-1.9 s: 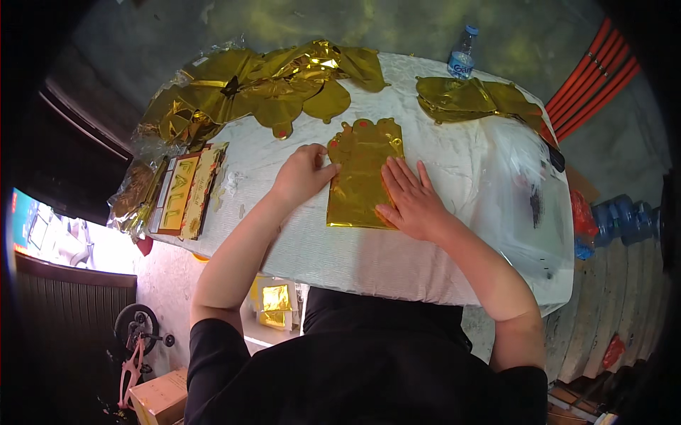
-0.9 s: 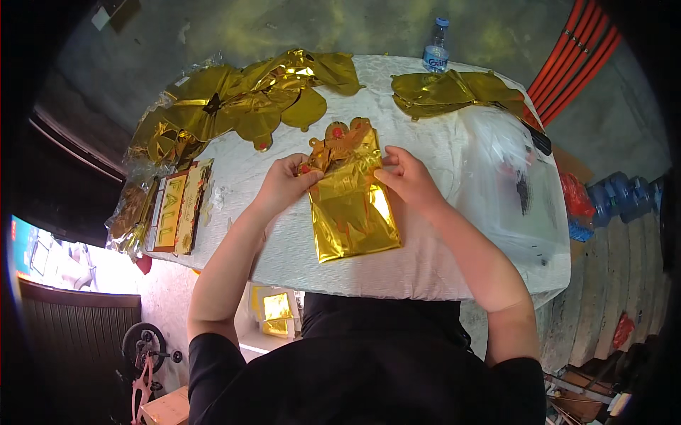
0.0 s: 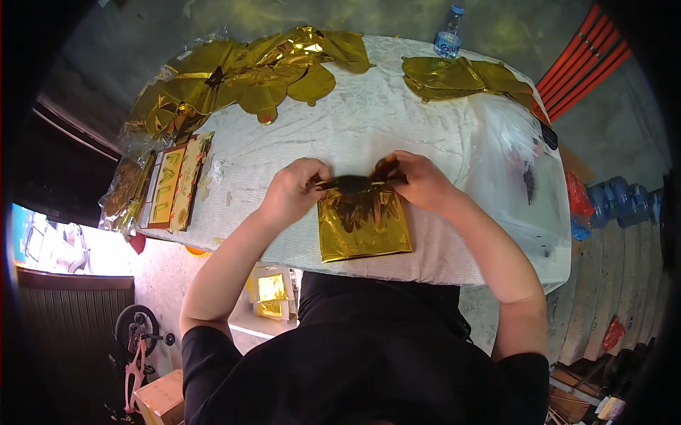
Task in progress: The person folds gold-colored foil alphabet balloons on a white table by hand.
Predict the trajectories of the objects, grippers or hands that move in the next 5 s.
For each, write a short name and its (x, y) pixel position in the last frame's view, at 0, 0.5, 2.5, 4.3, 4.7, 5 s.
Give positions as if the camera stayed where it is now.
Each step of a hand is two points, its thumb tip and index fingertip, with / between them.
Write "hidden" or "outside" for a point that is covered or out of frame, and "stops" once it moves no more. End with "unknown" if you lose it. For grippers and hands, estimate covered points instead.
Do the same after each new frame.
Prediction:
left hand: (322, 189)/(323, 179) (341, 239)/(354, 218) (317, 211)/(326, 199) (318, 212)/(324, 199) (314, 207)/(327, 196) (318, 205)/(328, 194)
right hand: (390, 186)/(388, 174) (393, 194)/(396, 193) unknown

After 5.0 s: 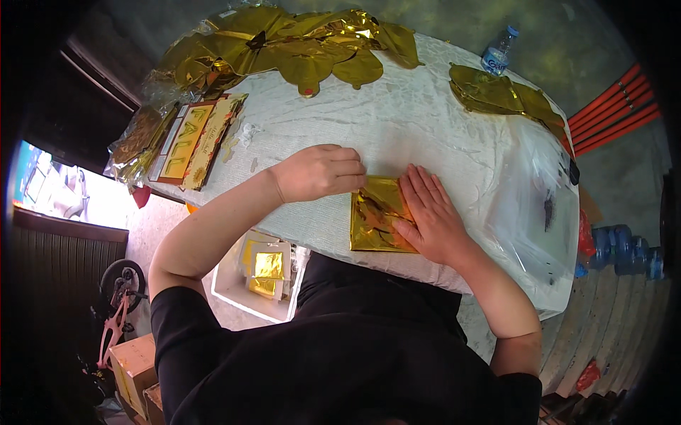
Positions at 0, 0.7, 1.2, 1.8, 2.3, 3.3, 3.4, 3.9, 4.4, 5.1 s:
left hand: (348, 189)/(360, 180) (354, 202)/(361, 190) (351, 190)/(359, 180) (342, 180)/(356, 169) (352, 183)/(360, 176) (348, 188)/(354, 183) (346, 189)/(352, 184) (345, 195)/(353, 189) stops

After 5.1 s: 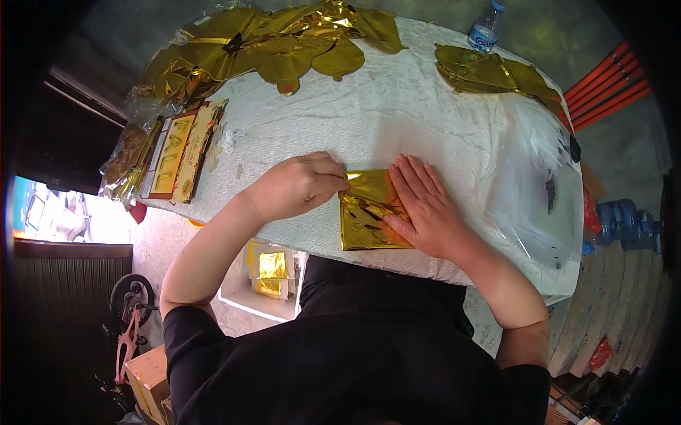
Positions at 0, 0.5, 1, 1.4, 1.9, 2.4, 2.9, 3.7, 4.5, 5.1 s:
left hand: (332, 193)/(345, 185) (336, 190)/(347, 180) (334, 189)/(337, 179) (334, 197)/(340, 190) (334, 195)/(344, 186) (343, 190)/(344, 184) (327, 199)/(338, 193) (335, 226)/(351, 195) (328, 213)/(344, 184) (338, 194)/(344, 186)

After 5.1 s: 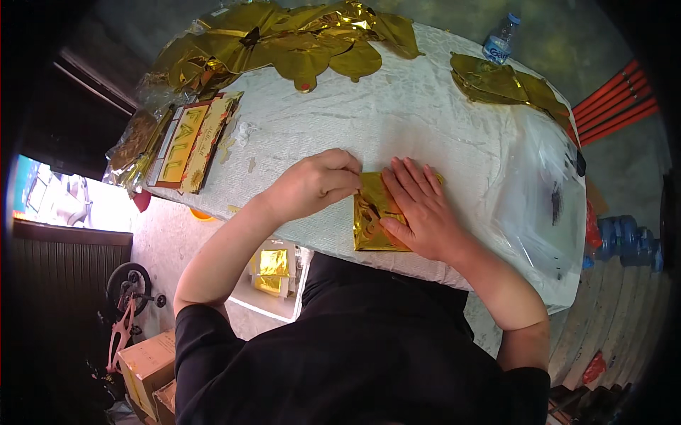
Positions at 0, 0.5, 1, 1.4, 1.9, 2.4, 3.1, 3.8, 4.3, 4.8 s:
bunch of gold foil letter balloons: (395, 212) (395, 213) (401, 209) (401, 197) (396, 181) (396, 180) (397, 181) (406, 121) (391, 176) (387, 173)
left hand: (351, 194)/(357, 187) (355, 188)/(358, 183) (358, 176)/(356, 171) (357, 166)/(355, 161) (334, 150)/(335, 139) (358, 251)/(363, 236) (356, 248)/(358, 233) (368, 165)/(363, 145) (338, 166)/(362, 146) (342, 156)/(354, 149)
right hand: (385, 219)/(390, 171) (386, 216)/(391, 168) (383, 188)/(390, 168) (377, 155)/(380, 149) (417, 129)/(416, 108) (441, 195)/(431, 170) (427, 169)/(440, 166) (435, 145)/(444, 146) (447, 206)/(434, 196) (388, 183)/(382, 153)

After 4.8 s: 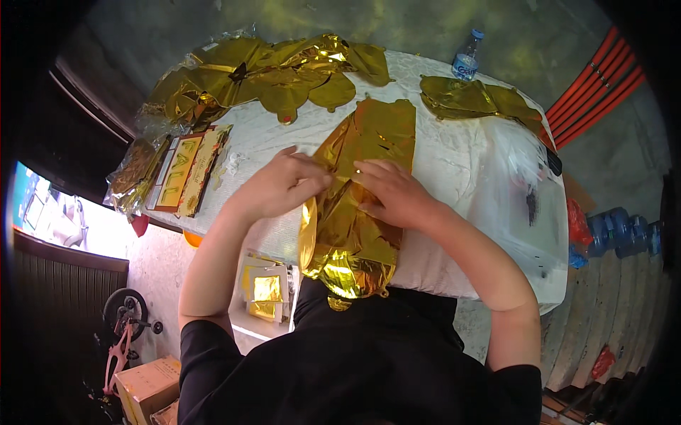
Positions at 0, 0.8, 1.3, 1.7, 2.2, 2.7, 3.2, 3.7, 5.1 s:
bunch of gold foil letter balloons: (362, 193) (356, 197) (376, 203) (370, 196) (371, 192) (370, 180) (369, 176) (362, 173) (363, 184)
left hand: (318, 180)/(329, 173) (331, 188)/(337, 171) (334, 189)/(336, 170) (334, 202)/(337, 181) (347, 219)/(352, 194) (360, 132)/(343, 121) (360, 122)/(349, 117) (335, 125)/(328, 104) (325, 171)/(328, 138)
right hand: (365, 202)/(357, 176) (426, 198)/(422, 188) (445, 191)/(440, 162) (381, 219)/(388, 184) (390, 172)/(396, 156) (399, 156)/(411, 136) (419, 137)/(423, 137) (402, 148)/(405, 146) (343, 180)/(349, 144)

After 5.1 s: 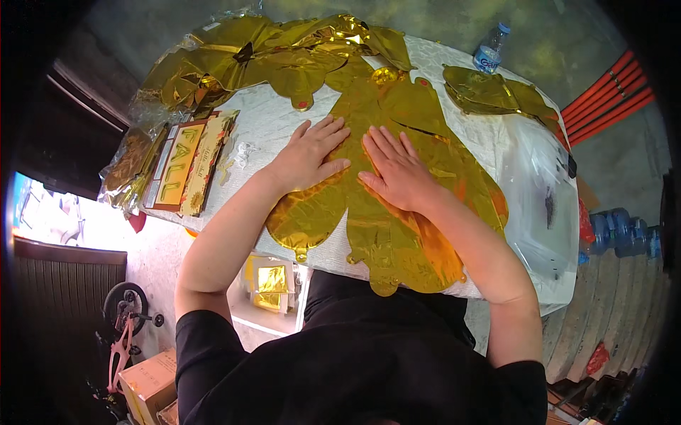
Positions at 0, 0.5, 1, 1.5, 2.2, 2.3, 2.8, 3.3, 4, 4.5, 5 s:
left hand: (343, 163)/(346, 128) (360, 139)/(363, 122) (364, 137)/(364, 122) (362, 138)/(363, 121) (359, 135)/(360, 95) (359, 136)/(359, 95) (358, 136)/(358, 99) (357, 137)/(359, 121) (356, 139)/(356, 127) (358, 135)/(359, 106) (358, 140)/(359, 106)

